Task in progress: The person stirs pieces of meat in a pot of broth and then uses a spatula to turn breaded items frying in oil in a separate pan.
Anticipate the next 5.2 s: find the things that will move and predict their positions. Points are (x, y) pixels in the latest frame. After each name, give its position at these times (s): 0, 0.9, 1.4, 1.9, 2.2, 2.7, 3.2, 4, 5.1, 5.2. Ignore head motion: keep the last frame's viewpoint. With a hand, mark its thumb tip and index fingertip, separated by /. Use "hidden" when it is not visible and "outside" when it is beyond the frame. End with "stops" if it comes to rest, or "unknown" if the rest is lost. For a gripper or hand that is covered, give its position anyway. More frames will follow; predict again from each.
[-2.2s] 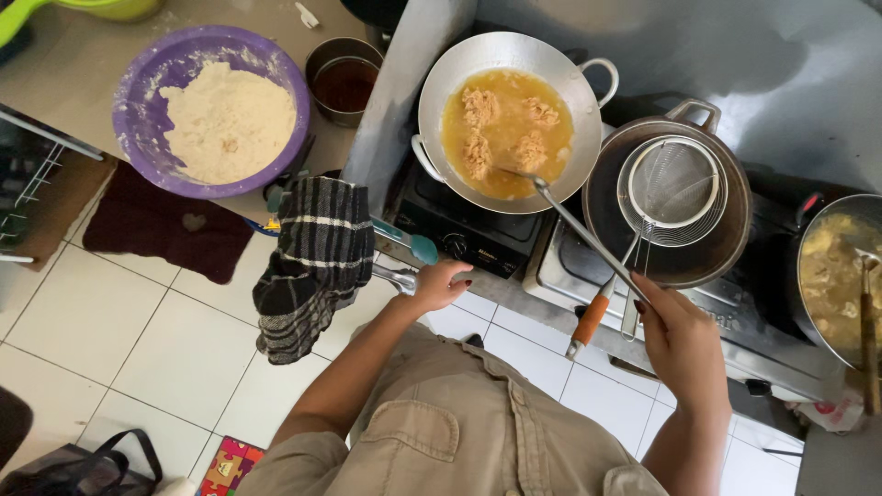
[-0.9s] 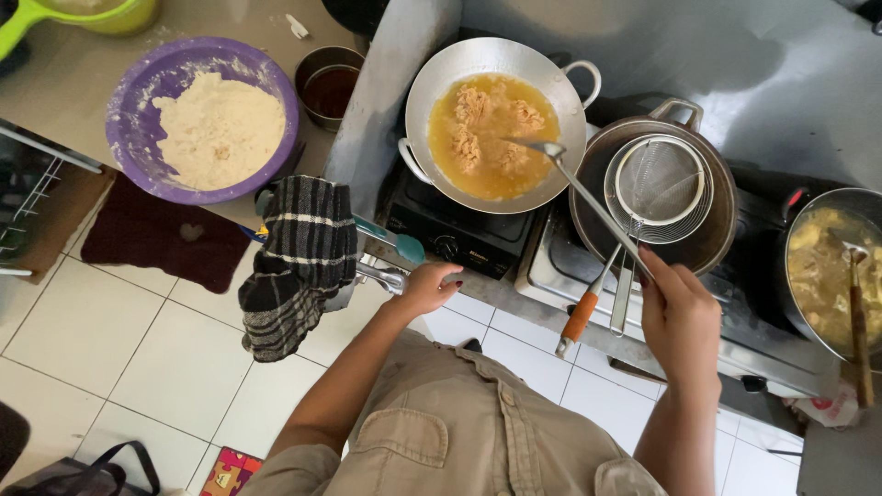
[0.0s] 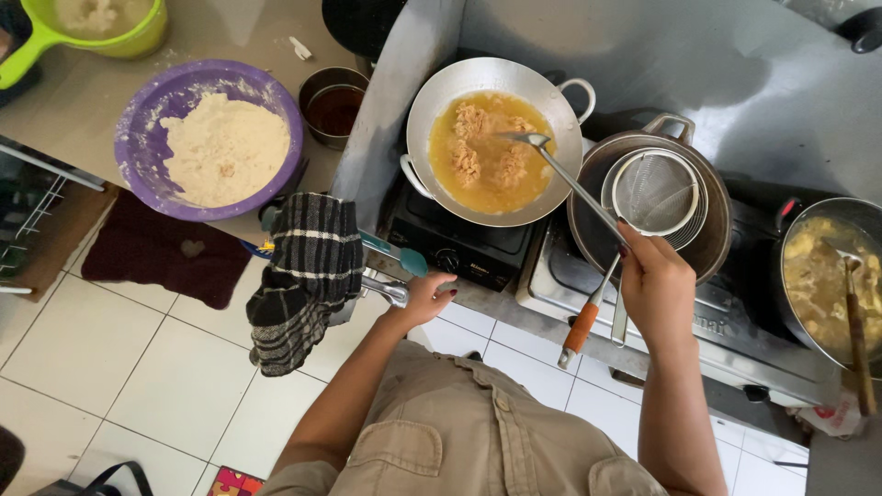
long metal spatula: (572, 182) (540, 188) (533, 202) (546, 203) (551, 209) (577, 210) (593, 205) (593, 196) (550, 186) (549, 186)
breaded fried piece: (509, 167) (509, 167) (509, 167) (509, 167) (509, 167) (543, 162) (542, 167) (512, 172) stops
right hand: (628, 249)/(622, 225) (604, 250)/(583, 222) (585, 256)/(579, 240) (596, 268)/(593, 249) (602, 275)/(602, 253) (630, 278)/(627, 259) (652, 276)/(645, 253) (659, 249)/(648, 238) (611, 238)/(599, 230) (611, 242)/(598, 233)

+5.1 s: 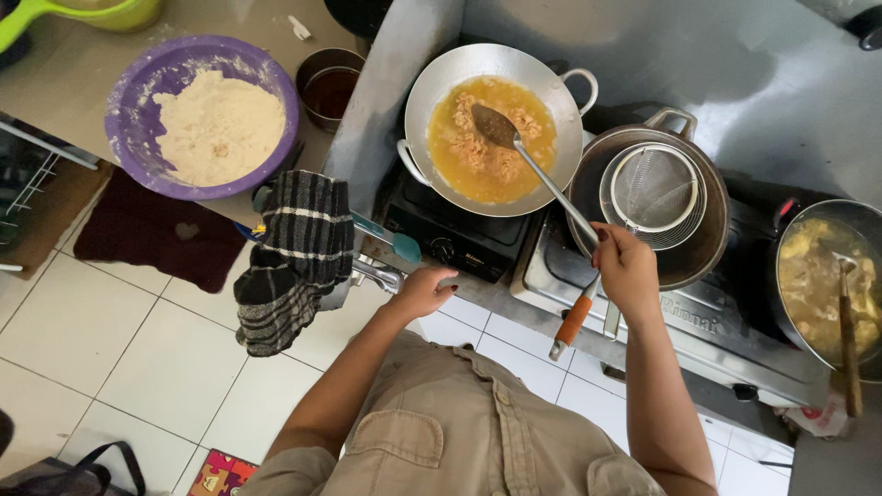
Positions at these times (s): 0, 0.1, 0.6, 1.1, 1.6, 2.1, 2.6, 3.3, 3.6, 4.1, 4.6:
long metal spatula: (546, 180) (545, 180) (544, 210) (552, 215) (546, 225) (529, 220) (592, 190) (562, 180) (569, 185) (563, 190) (560, 191)
breaded fried piece: (504, 163) (504, 163) (504, 163) (504, 163) (504, 163) (504, 163) (504, 163) (504, 163) (504, 163) (504, 163) (487, 178)
right hand: (605, 235)/(593, 227) (605, 239)/(592, 230) (609, 271)/(601, 256) (616, 279)/(610, 260) (616, 288)/(609, 270) (588, 283)/(583, 263) (642, 268)/(645, 247) (606, 234)/(609, 220) (623, 236)/(624, 226) (621, 234)/(612, 237) (626, 250)/(617, 240)

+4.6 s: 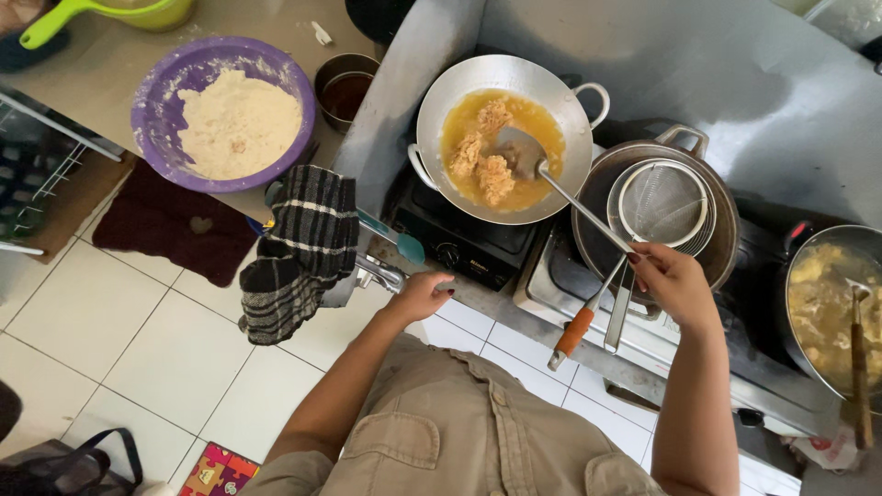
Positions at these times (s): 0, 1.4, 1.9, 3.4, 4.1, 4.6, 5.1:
long metal spatula: (571, 200) (584, 224) (561, 222) (612, 171) (588, 149) (576, 150) (580, 140)
right hand: (636, 261)/(627, 251) (648, 293)/(649, 270) (620, 281)/(619, 259) (654, 219)/(658, 207) (637, 176)/(633, 174) (627, 173)/(625, 169) (643, 158)/(647, 161)

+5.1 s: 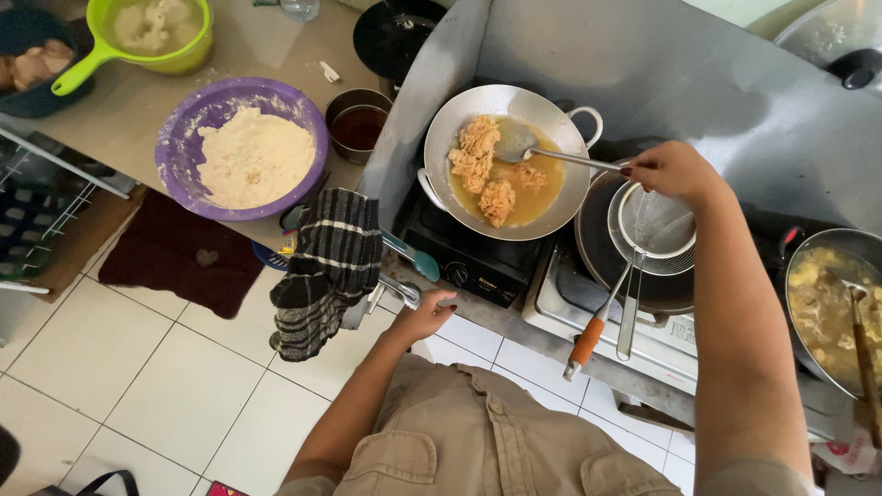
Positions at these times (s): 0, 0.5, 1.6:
long metal spatula: (565, 157) (562, 149) (560, 250)
breaded fried piece: (480, 135) (475, 157) (475, 157)
left hand: (452, 310)/(452, 295) (456, 310)/(455, 295) (489, 305)/(492, 310)
right hand: (627, 172)/(630, 174) (620, 181)/(621, 175) (581, 335)/(591, 317)

